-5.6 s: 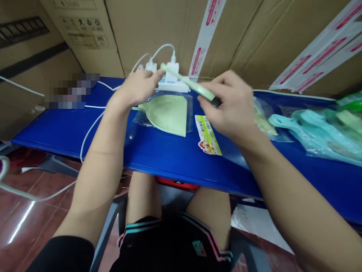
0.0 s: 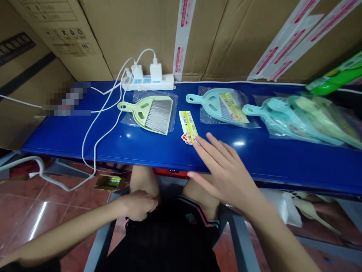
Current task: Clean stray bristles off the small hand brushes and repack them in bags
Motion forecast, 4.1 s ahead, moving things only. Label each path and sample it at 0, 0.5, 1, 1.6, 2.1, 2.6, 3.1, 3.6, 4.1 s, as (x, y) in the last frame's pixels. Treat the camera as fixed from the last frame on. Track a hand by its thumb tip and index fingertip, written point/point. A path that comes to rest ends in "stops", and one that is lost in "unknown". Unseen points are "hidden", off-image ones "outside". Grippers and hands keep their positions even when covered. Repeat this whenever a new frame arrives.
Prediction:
green hand brush: (152, 113) (152, 113) (152, 116) (150, 115) (150, 116) (149, 110) (152, 99) stops
green dustpan: (155, 112) (155, 112) (154, 115) (154, 115) (153, 115) (153, 110) (158, 97) (158, 101) (160, 99)
yellow-green label card: (188, 127) (203, 130) (164, 103) (163, 117) (162, 119) (161, 113) (165, 100) (166, 103) (168, 101)
left hand: (160, 220)/(161, 210) (135, 72)/(138, 70) (138, 100)/(139, 102) (140, 97)/(139, 98) (144, 106)/(141, 108) (140, 98)/(141, 103) (140, 86)/(140, 93) (143, 89)/(142, 95) (144, 86)/(144, 92)
right hand: (189, 172)/(190, 147) (217, 130)/(212, 115) (161, 105)/(147, 100) (156, 114)/(155, 109) (157, 120)/(152, 114) (153, 119)/(152, 108) (159, 99)/(168, 85) (155, 122)/(162, 90) (158, 121)/(163, 88)

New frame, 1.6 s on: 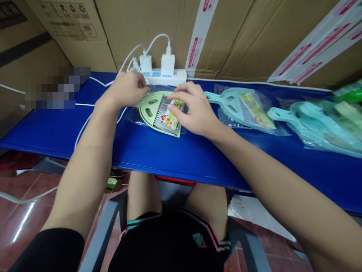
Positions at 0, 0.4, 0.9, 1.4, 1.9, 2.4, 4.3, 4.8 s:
green hand brush: (157, 112) (156, 113) (157, 106) (162, 93) (163, 96) (164, 94) hidden (219, 93)
green dustpan: (161, 113) (160, 113) (161, 106) (169, 90) (169, 95) (171, 93) hidden (227, 90)
yellow-green label card: (172, 115) (170, 118) (170, 110) (176, 95) (178, 98) (179, 97) hidden (245, 91)
clear plastic bag: (156, 115) (156, 115) (156, 115) (156, 115) (156, 115) (156, 115) (165, 109) (163, 108)
left hand: (148, 89)/(145, 91) (151, 100)/(147, 104) (148, 91)/(148, 97) (149, 75)/(147, 85) (152, 79)/(149, 87) (154, 75)/(153, 83) (170, 106)/(167, 110) (171, 105)/(167, 106)
right hand: (167, 110)/(164, 104) (166, 118)/(160, 110) (163, 116)/(161, 103) (175, 91)/(183, 76) (167, 119)/(174, 82) (170, 118)/(176, 80) unknown

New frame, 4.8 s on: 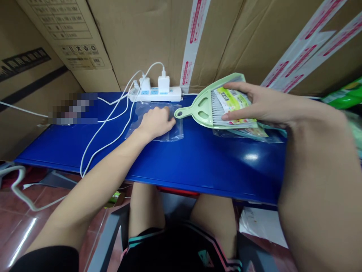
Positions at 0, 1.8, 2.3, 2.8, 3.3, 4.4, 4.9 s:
green hand brush: (211, 107) (206, 109) (192, 106) (181, 110) (178, 109) (184, 94) (187, 92)
green dustpan: (218, 104) (213, 106) (200, 103) (189, 106) (184, 106) (191, 94) (194, 92)
yellow-green label card: (234, 105) (229, 105) (211, 104) (197, 109) (194, 108) (204, 97) (206, 96)
clear plastic bag: (161, 123) hidden (172, 129) (166, 131) (161, 126) (170, 98) (176, 96)
right hand: (216, 118)/(221, 88) (212, 119)/(215, 88) (197, 121)/(202, 83) (186, 127)/(187, 86) (181, 124)/(186, 89) (189, 116)/(193, 73) (192, 114)/(196, 70)

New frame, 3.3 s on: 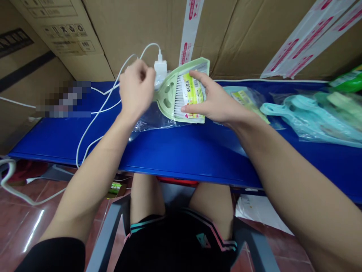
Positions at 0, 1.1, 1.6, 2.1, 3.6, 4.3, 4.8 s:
green hand brush: (175, 96) (182, 78) (184, 76) (183, 83) (176, 90) (166, 80) (160, 82)
green dustpan: (182, 93) (189, 78) (192, 76) (189, 82) (182, 91) (174, 79) (167, 82)
yellow-green label card: (192, 94) (203, 81) (206, 79) (202, 85) (191, 94) (183, 81) (178, 85)
clear plastic bag: (156, 112) (164, 80) (169, 79) (173, 83) (177, 94) (172, 81) (173, 83)
left hand: (146, 75)/(148, 84) (150, 73)/(150, 72) (144, 69)/(143, 75) (148, 74)/(145, 77) (146, 74)/(142, 71) (136, 76)/(127, 82) (128, 75)/(120, 81)
right hand: (179, 112)/(184, 73) (187, 102)/(191, 54) (189, 100)/(195, 50) (186, 104)/(193, 63) (185, 96)/(192, 72) (197, 88)/(200, 79) (204, 92)/(206, 73)

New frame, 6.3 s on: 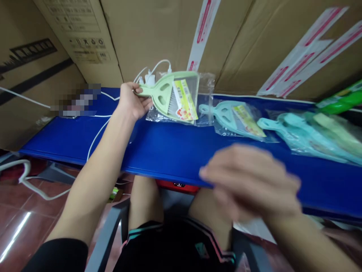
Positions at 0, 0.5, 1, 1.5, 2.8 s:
green hand brush: (169, 96) (168, 94) (168, 97) (170, 99) (178, 92)
green dustpan: (176, 96) (176, 90) (177, 94) (178, 96) (187, 93)
yellow-green label card: (185, 100) (183, 97) (184, 100) (184, 102) (191, 94)
clear plastic bag: (181, 98) (180, 94) (182, 96) (181, 99) (188, 95)
left hand: (141, 79)/(134, 89) (139, 81)/(130, 89) (141, 83)/(132, 90) (143, 84)/(133, 91) (151, 84)/(143, 86)
right hand: (194, 204)/(184, 200) (203, 105)/(191, 107) (202, 105)/(189, 103) (196, 113)/(182, 110) (211, 73)/(191, 94)

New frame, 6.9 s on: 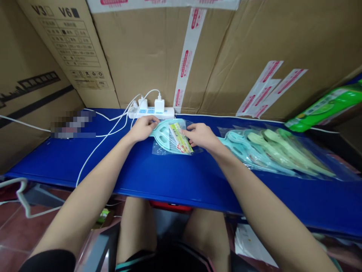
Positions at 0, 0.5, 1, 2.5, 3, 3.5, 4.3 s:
light blue dustpan and brush set: (170, 136) (170, 133) (173, 128) (181, 127) (177, 127) (169, 119) (173, 110)
yellow-green label card: (181, 138) (183, 135) (187, 129) (196, 127) (195, 125) (210, 114) (195, 146)
right hand: (177, 132)/(181, 135) (176, 132)/(175, 128) (182, 127)/(180, 121) (189, 123)/(187, 120) (190, 122)/(184, 120) (204, 117)/(197, 112) (205, 109)/(199, 116)

